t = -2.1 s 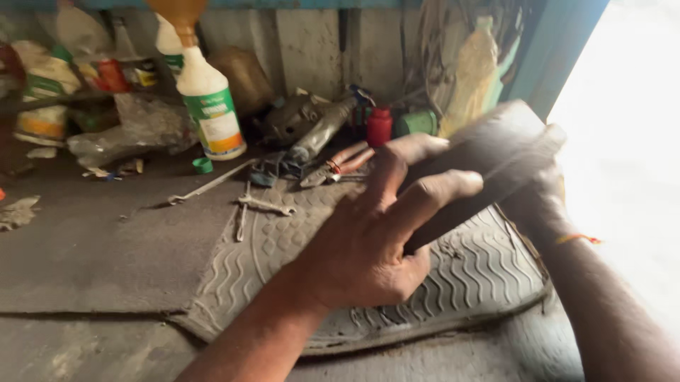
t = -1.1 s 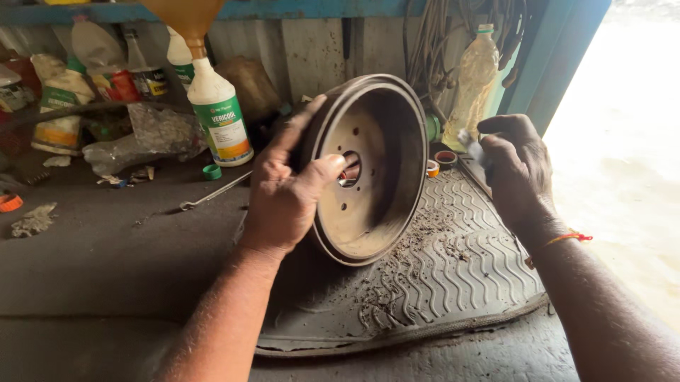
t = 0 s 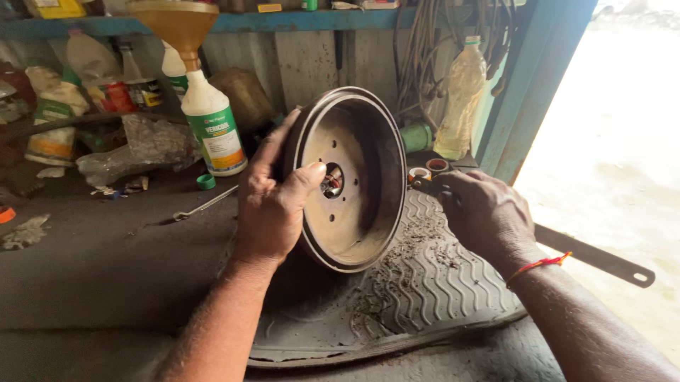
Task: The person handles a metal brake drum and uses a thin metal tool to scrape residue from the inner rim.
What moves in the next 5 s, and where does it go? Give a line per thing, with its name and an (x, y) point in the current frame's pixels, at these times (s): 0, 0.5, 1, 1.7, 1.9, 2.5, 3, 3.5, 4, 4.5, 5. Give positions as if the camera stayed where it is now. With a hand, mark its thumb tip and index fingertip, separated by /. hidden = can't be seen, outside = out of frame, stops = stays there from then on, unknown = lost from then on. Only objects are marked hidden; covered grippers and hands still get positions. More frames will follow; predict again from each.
thin metal hacksaw blade: (537, 233) (536, 226) (538, 233) (531, 254) (530, 268) (547, 262) (537, 260) (518, 269) (535, 256) (528, 265) (532, 258)
left hand: (317, 166)/(305, 112) (329, 170)/(315, 112) stops
right hand: (444, 193)/(437, 182) (429, 192)/(418, 187) (428, 201)/(411, 201) (417, 241)/(402, 244) (407, 251)/(397, 250) (428, 251)/(428, 241) (414, 234)/(413, 233) (392, 270)/(390, 262) (415, 257)/(412, 246) (410, 246)/(406, 244) (418, 273)/(416, 260)

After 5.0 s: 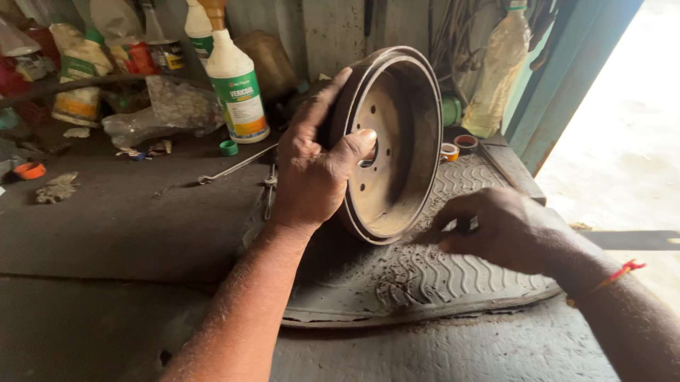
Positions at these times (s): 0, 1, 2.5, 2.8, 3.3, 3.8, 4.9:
metal brake drum: (386, 145) (385, 146) (386, 145) (388, 148) (372, 147) (357, 144) (359, 146)
thin metal hacksaw blade: (568, 240) (555, 213) (546, 224) (567, 221) (604, 233) (556, 229) (564, 226)
left hand: (364, 136)/(352, 76) (363, 137)/(350, 75) (365, 137)/(352, 79) (367, 139)/(354, 80) (336, 132)/(327, 83) (313, 133)/(304, 88) (313, 121)/(303, 86)
right hand: (444, 250)/(441, 237) (438, 235)/(427, 223) (423, 243)/(406, 225) (447, 224)/(440, 209) (486, 203)/(485, 199) (490, 187)/(487, 182) (493, 186)/(480, 174)

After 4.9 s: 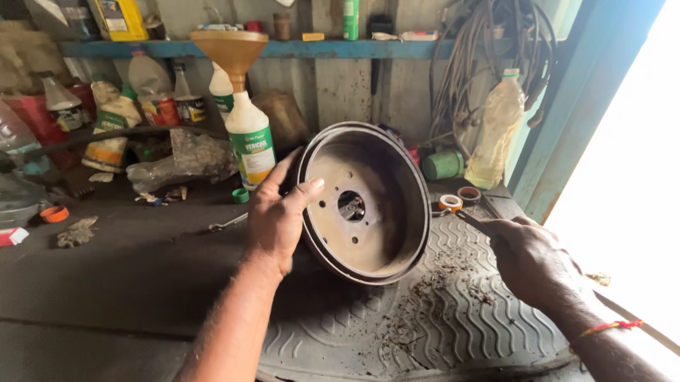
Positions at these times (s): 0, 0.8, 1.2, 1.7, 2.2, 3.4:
metal brake drum: (361, 203) (364, 196) (360, 199) (340, 208) (337, 213) (336, 220)
thin metal hacksaw blade: (568, 284) (500, 344) (511, 318) (545, 318) (541, 338) (586, 335)
left hand: (319, 181)/(311, 148) (320, 179)/(314, 141) (325, 180)/(319, 138) (290, 188)/(289, 165) (283, 194)/(282, 178) (298, 207)/(268, 187)
right hand: (495, 240)/(482, 227) (395, 351)/(397, 344) (424, 305)/(420, 297) (441, 296)/(441, 287) (430, 290)/(428, 284) (479, 285)/(468, 273)

